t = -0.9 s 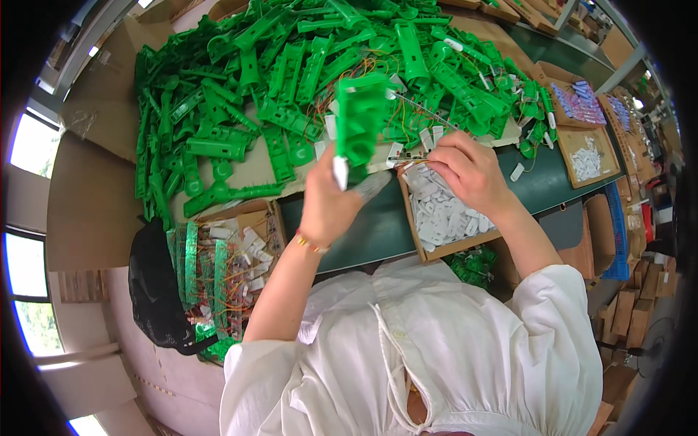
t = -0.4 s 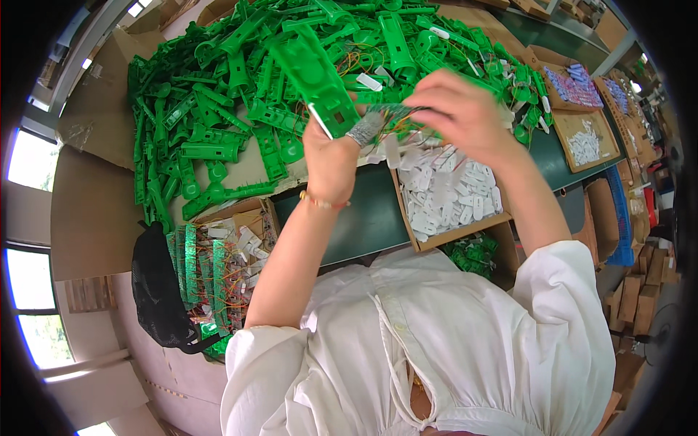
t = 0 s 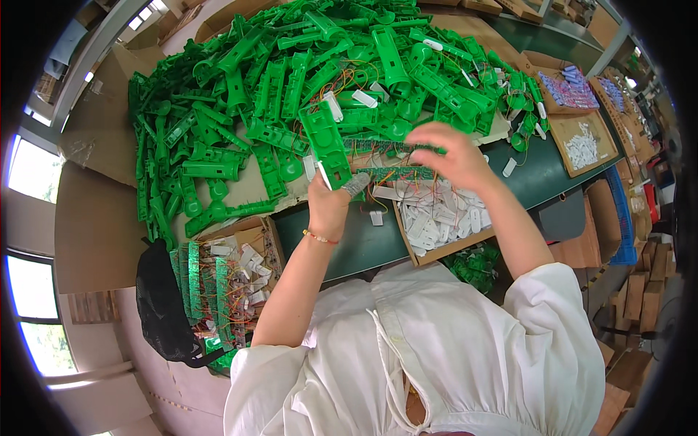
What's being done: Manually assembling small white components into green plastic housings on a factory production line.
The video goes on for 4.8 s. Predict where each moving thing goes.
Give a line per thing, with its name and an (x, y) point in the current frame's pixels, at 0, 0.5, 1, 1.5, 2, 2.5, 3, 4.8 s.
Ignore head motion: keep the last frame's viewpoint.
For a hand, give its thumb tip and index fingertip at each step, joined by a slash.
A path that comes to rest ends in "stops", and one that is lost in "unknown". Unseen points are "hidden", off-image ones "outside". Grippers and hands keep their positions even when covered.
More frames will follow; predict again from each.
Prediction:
green plastic housing: (325, 145) (299, 157) (285, 146) (318, 167) (325, 178) (337, 182) (335, 186) (363, 180)
circuit board strip with wires: (393, 171) (387, 174) (374, 166) (402, 195) (395, 211) (402, 209) (395, 205) (449, 170)
circuit board strip with wires: (380, 147) (383, 138) (418, 98) stops
left hand: (363, 176)/(353, 161) (340, 184)/(328, 166) (326, 177)/(316, 159) (348, 196)/(325, 178) (308, 196)/(340, 192) (305, 199)/(340, 184) (313, 203)/(345, 188) (360, 229)/(360, 192)
right hand: (418, 158)/(412, 147) (431, 148)/(428, 140) (411, 147)/(404, 112) (393, 201)/(386, 182) (383, 223)/(370, 203) (385, 224)/(382, 209) (378, 224)/(368, 205) (373, 229)/(364, 207)

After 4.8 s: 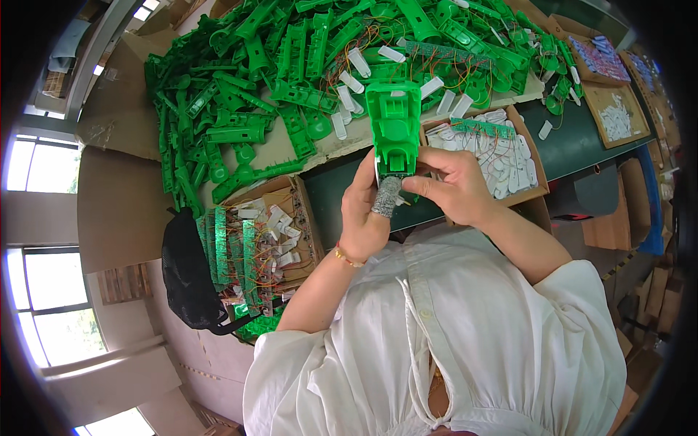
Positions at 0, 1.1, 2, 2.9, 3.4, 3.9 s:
green plastic housing: (394, 133) (433, 137) (529, 224) hidden hidden hidden
green plastic housing: (298, 132) (298, 132) (291, 127) (322, 145) (377, 184) (388, 147)
small white plastic switch piece: hidden hidden hidden (507, 153) (431, 170) (444, 181)
left hand: (392, 185)/(391, 146) (445, 200)/(420, 141) (298, 130)/(275, 117) (336, 181)/(311, 144) (358, 211)/(368, 215) (393, 206)/(371, 163)
right hand: (405, 184)/(395, 161) (445, 149)/(417, 136) (540, 214)/(542, 199) (506, 157)/(510, 150) (439, 174)/(441, 166) (446, 190)/(452, 184)

